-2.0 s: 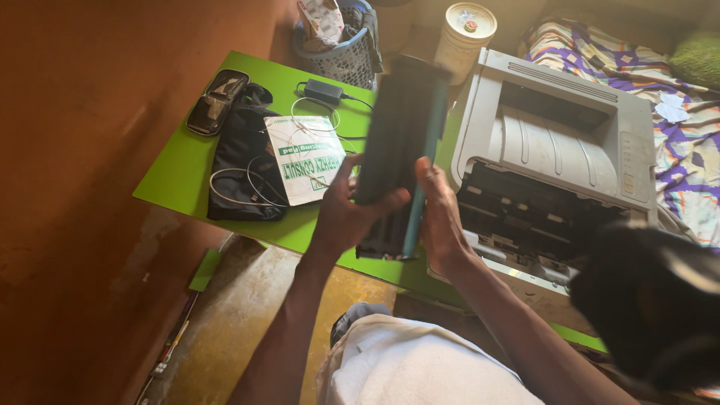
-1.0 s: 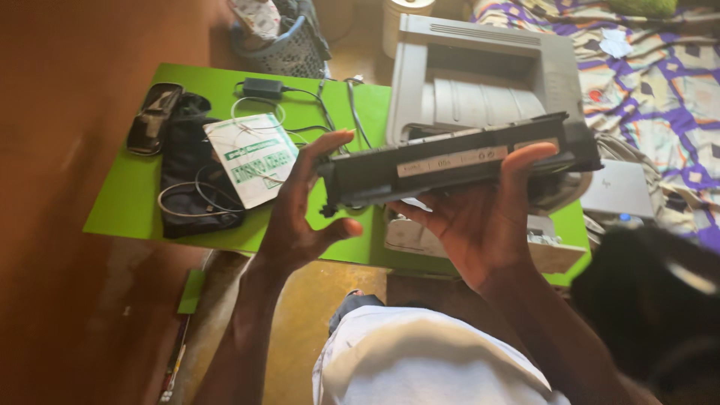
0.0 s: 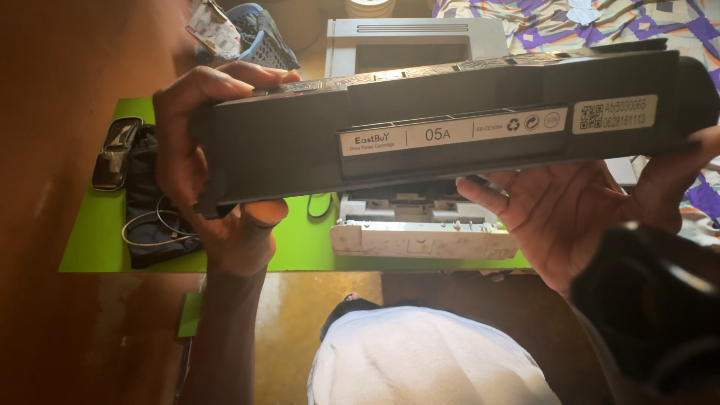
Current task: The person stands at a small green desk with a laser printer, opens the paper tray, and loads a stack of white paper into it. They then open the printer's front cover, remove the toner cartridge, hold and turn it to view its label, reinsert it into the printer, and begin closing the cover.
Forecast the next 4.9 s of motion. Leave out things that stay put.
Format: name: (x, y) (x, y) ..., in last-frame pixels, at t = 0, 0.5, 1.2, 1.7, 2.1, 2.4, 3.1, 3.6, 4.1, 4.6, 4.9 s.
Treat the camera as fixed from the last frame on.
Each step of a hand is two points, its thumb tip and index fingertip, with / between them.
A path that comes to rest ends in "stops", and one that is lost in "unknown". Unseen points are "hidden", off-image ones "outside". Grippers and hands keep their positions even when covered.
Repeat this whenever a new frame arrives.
black toner cartridge: (456, 126) (455, 129) (467, 137) (457, 144) (460, 153) (451, 163) (430, 215) (432, 223) (425, 209) (413, 195) (407, 195)
left hand: (278, 215)/(236, 82) (297, 211)/(262, 89) (280, 218)/(264, 85) (273, 225)/(255, 74) (291, 226)/(280, 88) (305, 220)/(300, 105) (353, 203)/(323, 156) (376, 247)/(331, 175) (379, 221)/(364, 192) (370, 222)/(329, 163) (361, 205)/(349, 172)
right hand: (688, 149)/(507, 113) (689, 160)/(515, 114) (708, 173)/(526, 127) outside/(537, 143) (702, 218)/(533, 140) (657, 198)/(532, 160) (560, 194)/(497, 193) (537, 204)/(509, 206) (524, 190)/(495, 210) (502, 181)/(477, 202) (492, 183)/(473, 205)

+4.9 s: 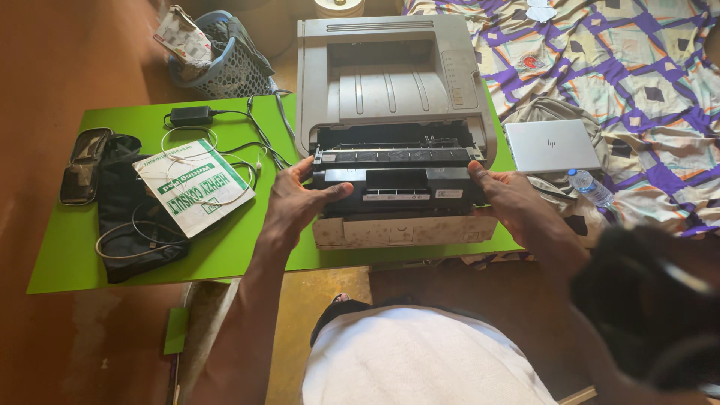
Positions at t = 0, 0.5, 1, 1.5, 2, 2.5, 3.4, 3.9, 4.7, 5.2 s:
black toner cartridge: (395, 181) (394, 169) (391, 167) (394, 161) (389, 165) (392, 173) (402, 167) (392, 160) (392, 169) (394, 175)
left hand: (351, 191)/(337, 163) (352, 176)/(335, 157) (350, 170)/(328, 153) (344, 177)/(312, 158) (335, 178)/(309, 157) (337, 184)/(311, 164) (333, 173)/(311, 159) (325, 157)/(310, 149) (321, 182)/(310, 165) (324, 200)/(314, 178)
right hand: (475, 165)/(459, 188) (469, 153)/(460, 182) (468, 149)/(452, 175) (472, 144)/(457, 167) (466, 145)/(454, 165) (472, 153)/(461, 168) (487, 145)/(485, 162) (471, 142)/(471, 160) (473, 172)/(475, 173) (480, 173)/(482, 169)

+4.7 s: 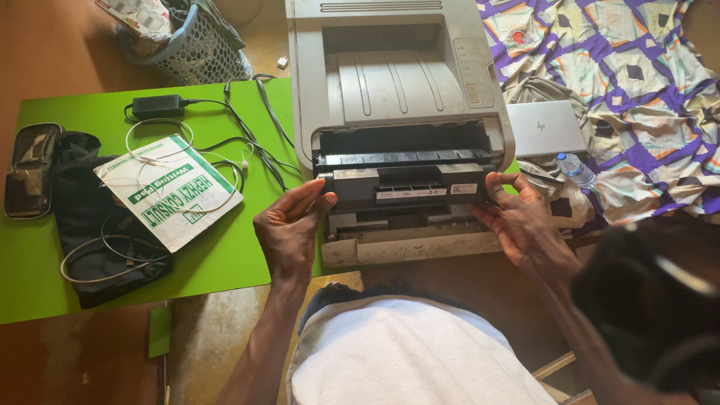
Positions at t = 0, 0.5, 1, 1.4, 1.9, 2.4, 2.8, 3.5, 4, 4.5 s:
black toner cartridge: (407, 181) (408, 187) (405, 186) (406, 184) (410, 177) (412, 177) (406, 177) (396, 175) (400, 176) (397, 170)
left hand: (331, 201)/(316, 180) (334, 220)/(321, 195) (330, 215)/(319, 191) (331, 223)/(322, 207) (331, 217)/(319, 199) (329, 196)/(317, 174) (325, 201)/(312, 182) (313, 205)/(302, 182) (315, 201)/(306, 176) (312, 191)/(302, 166)
right hand: (491, 181)/(492, 180) (498, 181)/(498, 175) (494, 183)/(499, 174) (490, 190)/(497, 168) (499, 171)/(499, 159) (500, 181)/(502, 174) (496, 175)/(496, 167) (491, 171)/(494, 158) (493, 182)/(493, 173) (491, 170)/(489, 166)

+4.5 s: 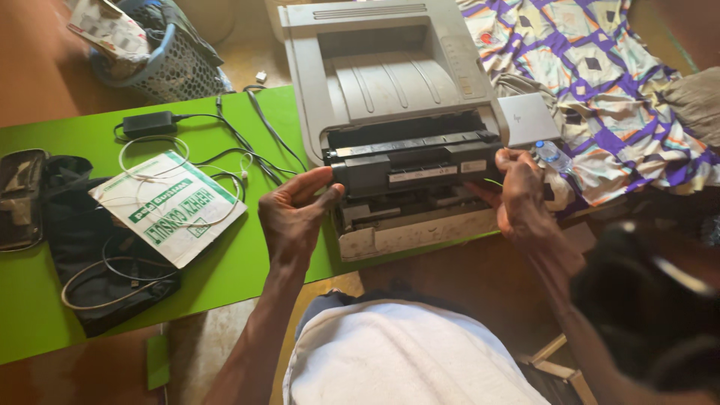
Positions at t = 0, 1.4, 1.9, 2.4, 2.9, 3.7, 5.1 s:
black toner cartridge: (415, 164) (429, 163) (411, 175) (399, 159) (415, 169) (401, 154) (424, 170)
left hand: (340, 190)/(325, 168) (345, 179)/(337, 150) (336, 151)/(350, 159) (380, 197)/(369, 150) (381, 202)/(384, 145) (371, 183)/(369, 145) (384, 204)/(306, 158)
right hand: (501, 156)/(499, 154) (468, 144)/(488, 193) (449, 149)/(464, 176) (447, 150)/(465, 183) (451, 159)/(476, 198) (427, 147)/(459, 190) (493, 167)/(521, 102)

